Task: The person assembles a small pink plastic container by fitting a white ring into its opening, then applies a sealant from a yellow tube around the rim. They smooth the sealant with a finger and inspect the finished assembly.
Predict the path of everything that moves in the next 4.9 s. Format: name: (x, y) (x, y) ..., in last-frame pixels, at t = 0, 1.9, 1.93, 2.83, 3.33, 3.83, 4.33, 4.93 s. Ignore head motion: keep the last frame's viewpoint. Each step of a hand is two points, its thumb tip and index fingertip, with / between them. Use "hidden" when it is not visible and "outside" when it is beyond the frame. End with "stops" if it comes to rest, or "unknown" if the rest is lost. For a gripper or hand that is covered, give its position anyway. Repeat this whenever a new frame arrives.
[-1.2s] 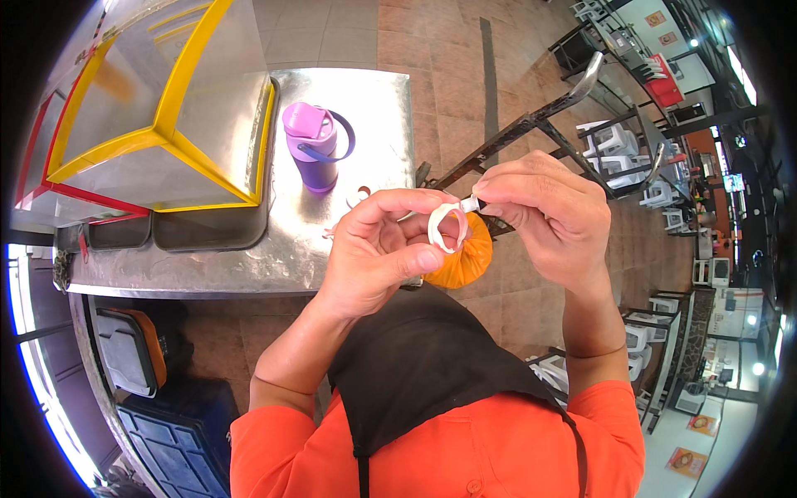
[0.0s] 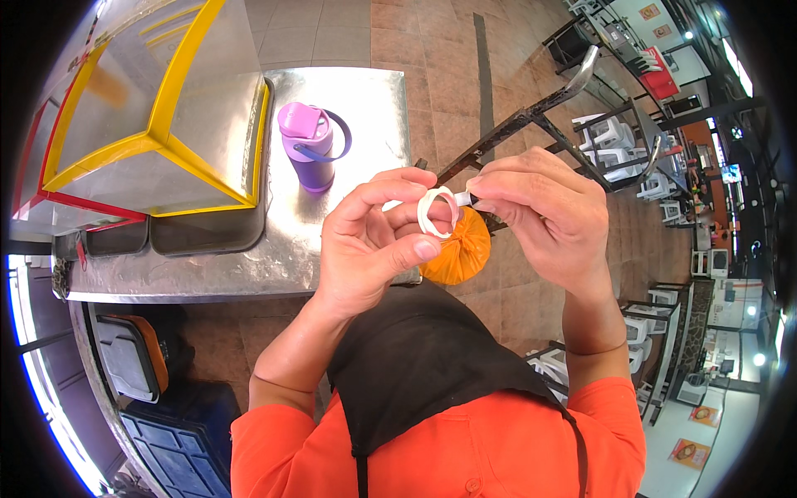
white plastic ring: (437, 213) (435, 205) (434, 205) (430, 186) (436, 188) (434, 188) (432, 191) (433, 196)
left hand: (433, 251)/(414, 185) (438, 244)/(414, 190) (438, 243)/(414, 189) (438, 224)/(411, 174) (442, 223)/(416, 175) (441, 223)/(412, 175) (438, 228)/(411, 178) (439, 233)/(412, 183)

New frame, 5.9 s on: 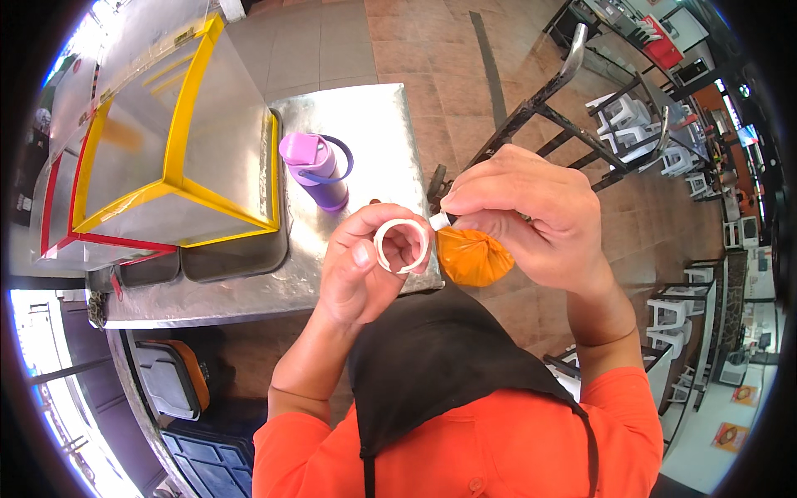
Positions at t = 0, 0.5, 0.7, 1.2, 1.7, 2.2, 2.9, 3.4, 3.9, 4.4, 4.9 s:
white plastic ring: (402, 247) (411, 257) (415, 254) (426, 252) (426, 247) (420, 244) (413, 236) (420, 244) (425, 245) stops
yellow sealant tube: (451, 218) (459, 240) (463, 236) (465, 235) (463, 231) (458, 229) (450, 227) (450, 223) stops
left hand: (353, 253)/(406, 211) (354, 244)/(425, 224) (361, 244)/(427, 223) (378, 240)/(432, 220) (385, 232)/(428, 219) (371, 237)/(423, 212) (366, 228)/(415, 205) (374, 235)/(427, 217) (386, 253)/(432, 222) (398, 250)/(432, 221) (396, 248)/(432, 218)
right hand: (459, 229)/(453, 205) (467, 243)/(464, 223) (471, 241)/(467, 221) (472, 241)/(471, 217) (473, 234)/(468, 215) (469, 231)/(465, 215) (463, 231)/(459, 215) (461, 223)/(457, 206) (460, 221)/(458, 205) (457, 215)/(456, 201) (459, 214)/(454, 201)

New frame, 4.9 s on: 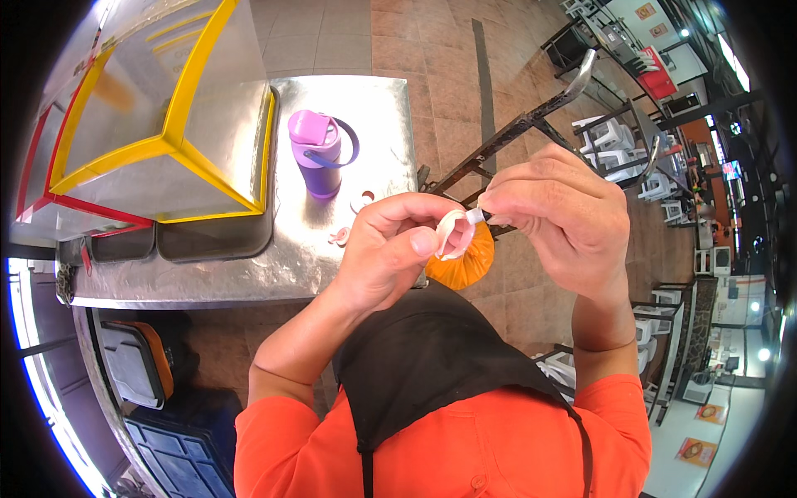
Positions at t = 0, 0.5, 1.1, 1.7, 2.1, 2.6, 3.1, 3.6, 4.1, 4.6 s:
white plastic ring: (455, 234) (451, 228) (463, 230) (464, 231) (463, 222) (461, 212) (458, 207) (459, 206) (456, 203) (453, 202)
yellow sealant tube: (486, 214) (495, 210) (486, 220) (484, 219) (484, 215) (483, 214) (481, 217) (481, 220) (480, 223) (475, 228)
left hand: (428, 239)/(459, 214) (421, 236)/(445, 192) (451, 249)/(453, 200) (450, 252)/(454, 215) (451, 242)/(448, 203) (450, 232)/(440, 190) (448, 228)/(438, 183) (448, 227)/(438, 182) (443, 223)/(433, 183) (439, 223)/(428, 181)
right hand: (496, 212)/(495, 199) (499, 216)/(502, 194) (490, 223)/(492, 203) (492, 221)/(490, 201) (491, 218)/(490, 197) (489, 218)/(490, 197) (488, 222)/(491, 201) (488, 224)/(491, 204) (485, 227)/(489, 209) (483, 232)/(484, 216)

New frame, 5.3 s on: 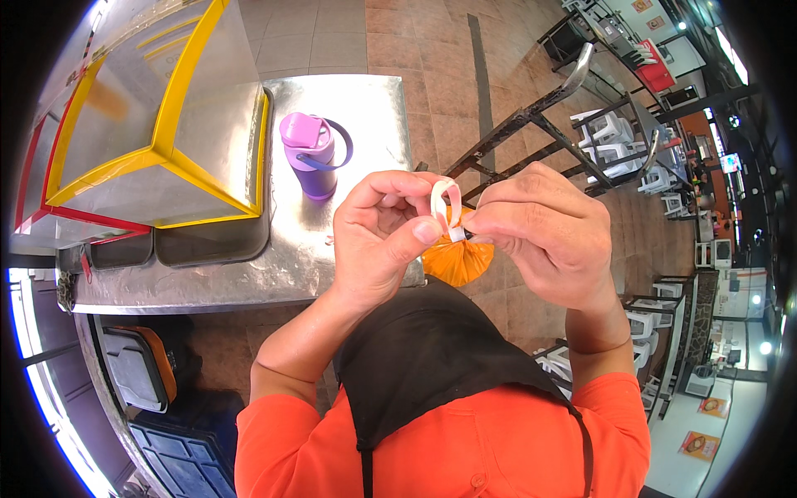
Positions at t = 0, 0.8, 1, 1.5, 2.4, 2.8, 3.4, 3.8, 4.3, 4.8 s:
white plastic ring: (446, 204) (448, 206) (443, 207) (435, 217) (451, 222) (451, 226) (371, 256) (323, 262) (322, 260) (335, 273)
yellow sealant tube: (468, 233) (470, 237) (481, 229) (500, 222) (487, 225) (476, 232) (495, 235) (425, 218) (399, 198) (394, 187)
left hand: (431, 227)/(420, 185) (432, 229)/(423, 188) (418, 220)/(424, 186) (387, 203)/(439, 198) (425, 221)/(445, 198) (424, 224)/(443, 201) (339, 259)/(369, 230) (300, 268)/(316, 241) (302, 262)/(319, 246) (314, 282)/(328, 256)
right hand: (477, 237)/(477, 222) (482, 238)/(479, 223) (483, 236)/(488, 215) (486, 233)/(493, 209) (485, 233)/(488, 217) (482, 242)/(485, 226) (485, 246)/(485, 226) (423, 220)/(418, 212) (399, 200)/(395, 194) (395, 184)/(391, 178)

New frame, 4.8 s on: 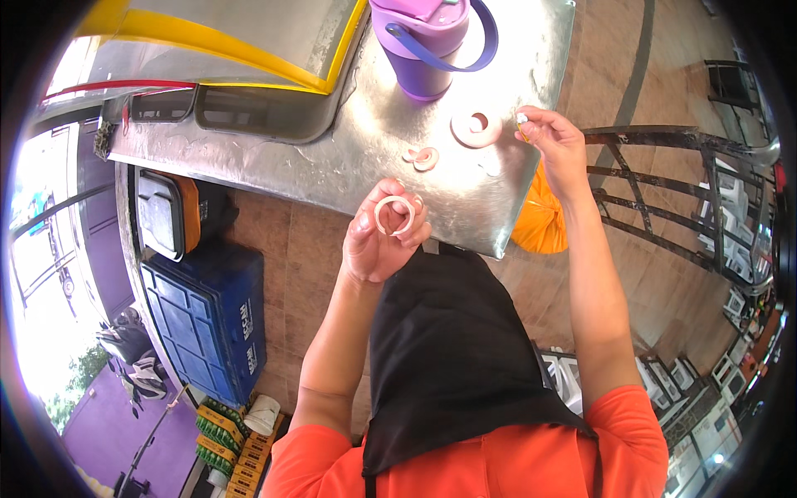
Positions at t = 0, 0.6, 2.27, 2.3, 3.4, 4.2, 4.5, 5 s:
white plastic ring: (395, 215) (388, 220) (502, 321) (508, 330) (624, 390) (623, 276) (627, 288) (634, 299)
yellow sealant tube: (522, 127) (515, 108) (587, 148) stops
round pink plastic container: (477, 126) (477, 126) (646, 418) (644, 424) (666, 415) (705, 437) (703, 394) (683, 374)
left hand: (361, 219)/(396, 187) (359, 230)/(388, 192) (450, 404)/(495, 203) (454, 414)/(507, 213) (586, 393)/(654, 389) (641, 279)/(629, 203) (647, 290)/(633, 213) (649, 305)/(641, 216)
right hand: (525, 125)/(523, 113) (515, 99)/(515, 94) (584, 442)/(668, 320) (582, 449)/(664, 328) (705, 387)/(662, 286) (614, 446)/(748, 334) (639, 420)/(722, 262) (638, 385)/(692, 257)

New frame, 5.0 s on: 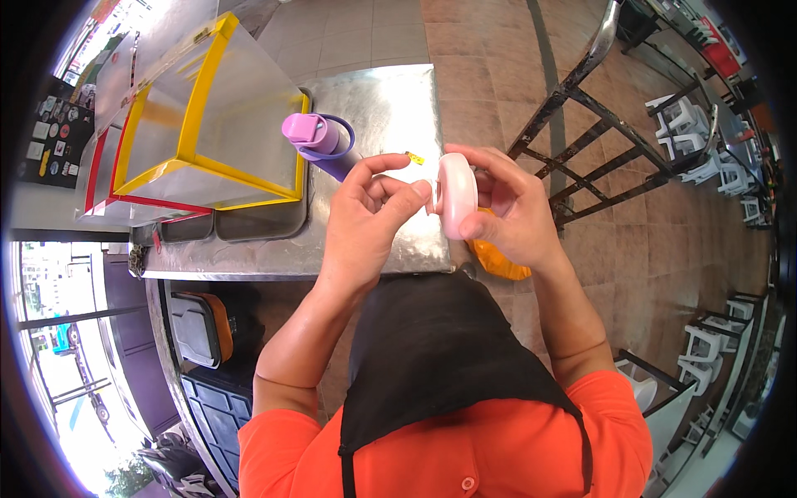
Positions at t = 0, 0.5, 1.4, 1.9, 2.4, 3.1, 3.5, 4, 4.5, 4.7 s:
white plastic ring: (431, 197) (438, 199) (443, 199) (446, 197) (453, 196) (462, 208) (466, 221) (479, 203) (506, 143) (510, 146)
round pink plastic container: (457, 195) (462, 197) (464, 196) (468, 196) (476, 198) (486, 212) (493, 226) (507, 209) (535, 156) (534, 156)
left hand: (422, 188)/(406, 161) (430, 193)/(411, 161) (437, 193)/(415, 162) (444, 198)/(420, 164) (453, 210)/(421, 165) (459, 240)/(443, 182) (460, 254)/(462, 205) (468, 232)/(477, 188) (501, 171)/(503, 129) (512, 164)/(508, 131)
right hand: (453, 230)/(449, 152) (463, 246)/(455, 147) (462, 244)/(456, 147) (470, 266)/(465, 144) (478, 283)/(477, 147) (460, 279)/(495, 183) (456, 273)/(505, 216) (461, 264)/(534, 195) (487, 236)/(563, 121) (491, 229)/(558, 120)

